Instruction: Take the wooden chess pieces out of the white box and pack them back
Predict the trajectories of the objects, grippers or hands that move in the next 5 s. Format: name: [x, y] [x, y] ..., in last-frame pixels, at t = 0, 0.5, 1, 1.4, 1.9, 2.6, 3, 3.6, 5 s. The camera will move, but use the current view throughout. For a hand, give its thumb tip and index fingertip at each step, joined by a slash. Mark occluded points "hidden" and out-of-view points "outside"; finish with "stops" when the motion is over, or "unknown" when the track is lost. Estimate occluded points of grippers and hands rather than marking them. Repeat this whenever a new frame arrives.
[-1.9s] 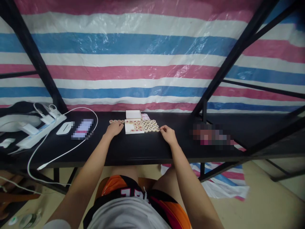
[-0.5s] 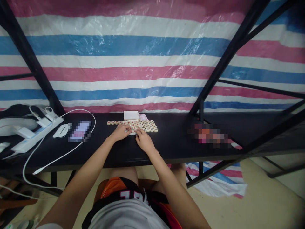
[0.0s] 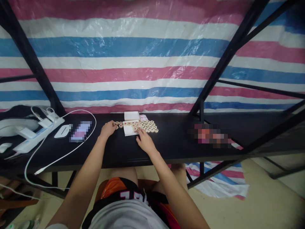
round wooden chess piece, red marking: hidden hidden hidden hidden hidden hidden hidden [130, 129] [113, 127]
left hand: [116, 126]/[115, 127] [119, 126]/[118, 129] [117, 126]/[117, 127] [119, 126]/[119, 126] [131, 130]/[132, 132] [135, 132]/[134, 133] unknown

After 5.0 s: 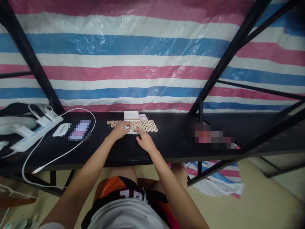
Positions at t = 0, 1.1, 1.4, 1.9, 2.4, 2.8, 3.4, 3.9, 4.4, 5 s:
round wooden chess piece, red marking: hidden hidden [133, 130] [124, 122] [103, 121] [105, 125] stops
left hand: [129, 128]/[130, 127] [136, 134]/[138, 134] [135, 131]/[135, 134] [125, 123]/[126, 123] [104, 124]/[106, 123] [106, 125]/[105, 126] [105, 124]/[106, 124] [108, 124]/[108, 124] [126, 128]/[127, 130] [128, 130]/[129, 129]

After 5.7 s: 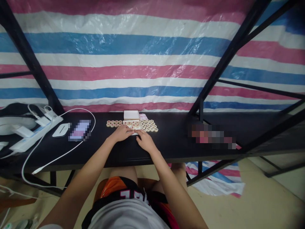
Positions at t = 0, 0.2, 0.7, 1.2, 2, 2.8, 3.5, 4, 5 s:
left hand: [134, 132]/[134, 131] [133, 131]/[132, 130] [134, 132]/[135, 131] [136, 133]/[137, 132] [137, 135]/[138, 133] [122, 123]/[123, 124] [120, 130]/[119, 131] unknown

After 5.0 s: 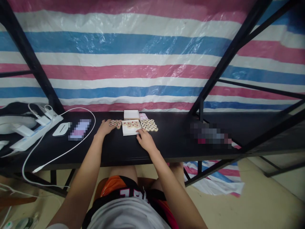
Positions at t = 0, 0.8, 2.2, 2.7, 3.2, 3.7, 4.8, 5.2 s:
left hand: [116, 126]/[111, 120] [117, 125]/[114, 122] [120, 127]/[120, 128] [118, 127]/[119, 128] [121, 127]/[122, 126] [123, 122]/[125, 120] [116, 126]/[113, 129] [123, 123]/[122, 123]
right hand: [138, 135]/[136, 132] [138, 135]/[136, 132] [138, 135]/[135, 132] [140, 132]/[137, 130] [128, 126]/[130, 125] [127, 128]/[128, 124] [131, 128]/[131, 127] [130, 128]/[131, 129]

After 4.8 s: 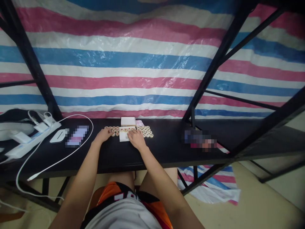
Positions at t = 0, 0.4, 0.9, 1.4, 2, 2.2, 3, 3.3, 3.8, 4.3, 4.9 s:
round wooden chess piece, red marking: hidden hidden hidden [122, 132] [112, 135] [113, 133] [110, 133] [114, 134] [116, 134] [116, 134] hidden
left hand: [113, 133]/[110, 135] [120, 129]/[119, 130] [127, 138]/[127, 135] [122, 134]/[123, 133] [113, 137]/[111, 136] [113, 137]/[111, 135] [114, 134]/[109, 134] [115, 136]/[111, 136] [119, 136]/[117, 138] [119, 136]/[120, 136] [123, 135]/[124, 136]

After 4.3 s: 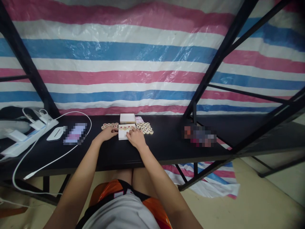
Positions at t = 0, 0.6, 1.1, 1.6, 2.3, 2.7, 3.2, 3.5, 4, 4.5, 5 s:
round wooden chess piece, red marking: hidden hidden hidden hidden hidden hidden hidden [133, 141] [131, 143] [129, 144] [103, 136]
left hand: [119, 133]/[120, 133] [122, 132]/[123, 133] [122, 133]/[123, 135] [123, 134]/[123, 135] [124, 135]/[123, 137] [129, 142]/[129, 144] [129, 147]/[131, 147] [129, 147]/[131, 145] [130, 148]/[132, 141] [129, 146]/[130, 145] [104, 137]/[103, 137]
right hand: [128, 133]/[130, 134] [130, 133]/[130, 132] [130, 132]/[131, 133] [128, 132]/[130, 134] [135, 124]/[134, 131] [134, 138]/[134, 137] [135, 147]/[131, 142] [134, 144]/[130, 140] [136, 140]/[133, 137] [138, 141]/[135, 136] [137, 141]/[136, 137]

